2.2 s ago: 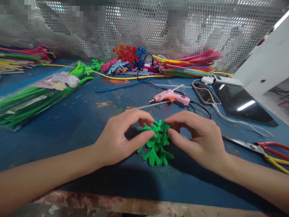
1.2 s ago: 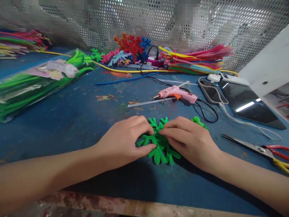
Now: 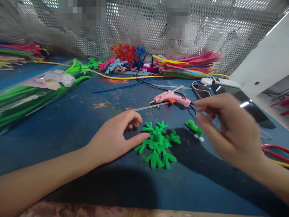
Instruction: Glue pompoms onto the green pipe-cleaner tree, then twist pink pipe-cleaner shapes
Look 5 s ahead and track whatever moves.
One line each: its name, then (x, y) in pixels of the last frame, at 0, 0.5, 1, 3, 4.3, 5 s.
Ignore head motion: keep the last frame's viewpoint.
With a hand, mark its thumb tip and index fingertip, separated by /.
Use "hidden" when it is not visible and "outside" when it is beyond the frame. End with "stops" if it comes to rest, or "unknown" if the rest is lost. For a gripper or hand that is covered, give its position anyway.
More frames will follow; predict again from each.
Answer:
green pipe-cleaner tree: (157, 143) (157, 143) (157, 143) (151, 138) stops
pink hot glue gun: (171, 98) (171, 98) (171, 98) (171, 98) (206, 111) (210, 130)
left hand: (149, 134)/(141, 127) (149, 122)/(148, 123) (152, 126)/(149, 124) (141, 124)/(139, 124) (151, 164)/(162, 153) (151, 161)/(161, 153)

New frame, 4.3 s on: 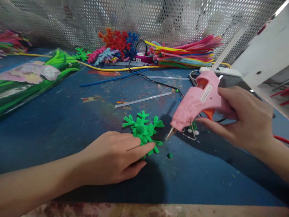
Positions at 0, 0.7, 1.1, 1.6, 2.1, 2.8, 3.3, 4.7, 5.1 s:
pink hot glue gun: (200, 101) (204, 123) (205, 122) (208, 109) (203, 108) (202, 109) (203, 111) (216, 91) (217, 91)
small dark green pompom: (170, 156) (170, 156) (170, 156) hidden hidden (154, 152) (155, 153) hidden hidden
left hand: (141, 160)/(153, 148) (141, 157)/(152, 149) (142, 157)/(151, 149) (153, 154)/(155, 148) (154, 155)/(158, 144) (154, 153)/(155, 148) (157, 158)/(153, 153) (145, 156)/(152, 162) (150, 158)/(153, 164)
right hand: (196, 120)/(207, 95) (204, 130)/(209, 122) (204, 128)/(209, 119) (206, 120)/(217, 105) (203, 120)/(214, 103) (202, 120)/(212, 105) (204, 122)/(213, 105) (214, 105)/(223, 94) (216, 106)/(225, 98)

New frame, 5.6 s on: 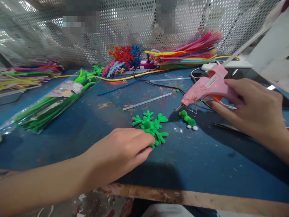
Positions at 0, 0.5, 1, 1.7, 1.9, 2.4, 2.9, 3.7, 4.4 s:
pink hot glue gun: (208, 87) (219, 74) (232, 65) (234, 65) (230, 67) (218, 81) (207, 94) (206, 95) (213, 95)
small dark green pompom: hidden hidden hidden hidden hidden (156, 115) (159, 124) stops
left hand: (149, 149)/(151, 150) (171, 127)/(169, 130) (180, 116)/(183, 114) (182, 104)/(179, 102) (174, 102)/(167, 100) (157, 119)/(153, 116) (161, 128)/(144, 124) (162, 128)/(143, 125) (162, 129)/(141, 125)
right hand: (210, 101)/(217, 87) (218, 91)/(226, 78) (230, 81)/(235, 76) (230, 82)/(235, 75) (226, 86)/(234, 73) (209, 103)/(226, 87) (204, 111)/(217, 96) (206, 111)/(218, 97) (209, 111)/(223, 98)

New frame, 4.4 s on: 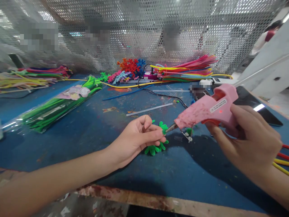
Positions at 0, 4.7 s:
pink hot glue gun: (210, 108) (231, 87)
left hand: (165, 135)/(147, 130) (199, 147)/(204, 157)
right hand: (207, 122)/(218, 112) (221, 104)/(229, 98)

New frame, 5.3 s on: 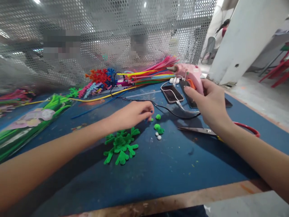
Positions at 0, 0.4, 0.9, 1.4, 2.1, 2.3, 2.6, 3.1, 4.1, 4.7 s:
pink hot glue gun: (189, 74) (191, 72) (190, 74) (187, 77) (179, 85) (171, 93) (164, 103) (161, 108) (170, 97) (182, 82)
small green pompom: hidden hidden hidden hidden (126, 124) (121, 133) (122, 139) (121, 143) (117, 132) hidden
larger dark green pompom: (161, 131) (161, 131) (161, 131) (144, 123) (151, 127) stops
left hand: (151, 115)/(153, 116) (164, 129)/(162, 128) (160, 128)/(160, 130) (143, 119)/(140, 118) (128, 126)/(131, 121) (122, 135)/(121, 131) (121, 144)/(121, 140) (122, 149)/(120, 144) (116, 136)/(116, 134) (132, 132)/(137, 134)
right hand: (186, 89)/(188, 90) (187, 87)/(194, 93) (186, 88)/(189, 89) (183, 92)/(185, 89) (176, 101)/(181, 91) (170, 109)/(176, 97) (163, 117)/(169, 106) (163, 122)/(168, 108) (170, 112)/(176, 102) (180, 99)/(189, 99)

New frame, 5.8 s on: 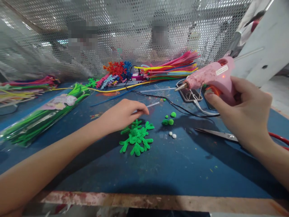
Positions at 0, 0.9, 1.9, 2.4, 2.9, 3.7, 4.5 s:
pink hot glue gun: (212, 76) (205, 84) (214, 73) (211, 76) (199, 86) (176, 105) (178, 105)
small light green pompom: (167, 116) (167, 116) (167, 116) (167, 114) (131, 109) (139, 129) (141, 129)
left hand: (144, 114)/(149, 116) (127, 146)/(128, 148) (153, 111)/(158, 111) (166, 113)/(164, 115) (131, 111)/(128, 110) (142, 134)/(137, 132) (141, 132)/(138, 131)
right hand: (207, 96)/(215, 91) (199, 101)/(207, 90) (208, 93)/(215, 91) (207, 92)/(213, 89) (196, 103)/(204, 90) (179, 120)/(183, 110) (183, 118)/(187, 104)

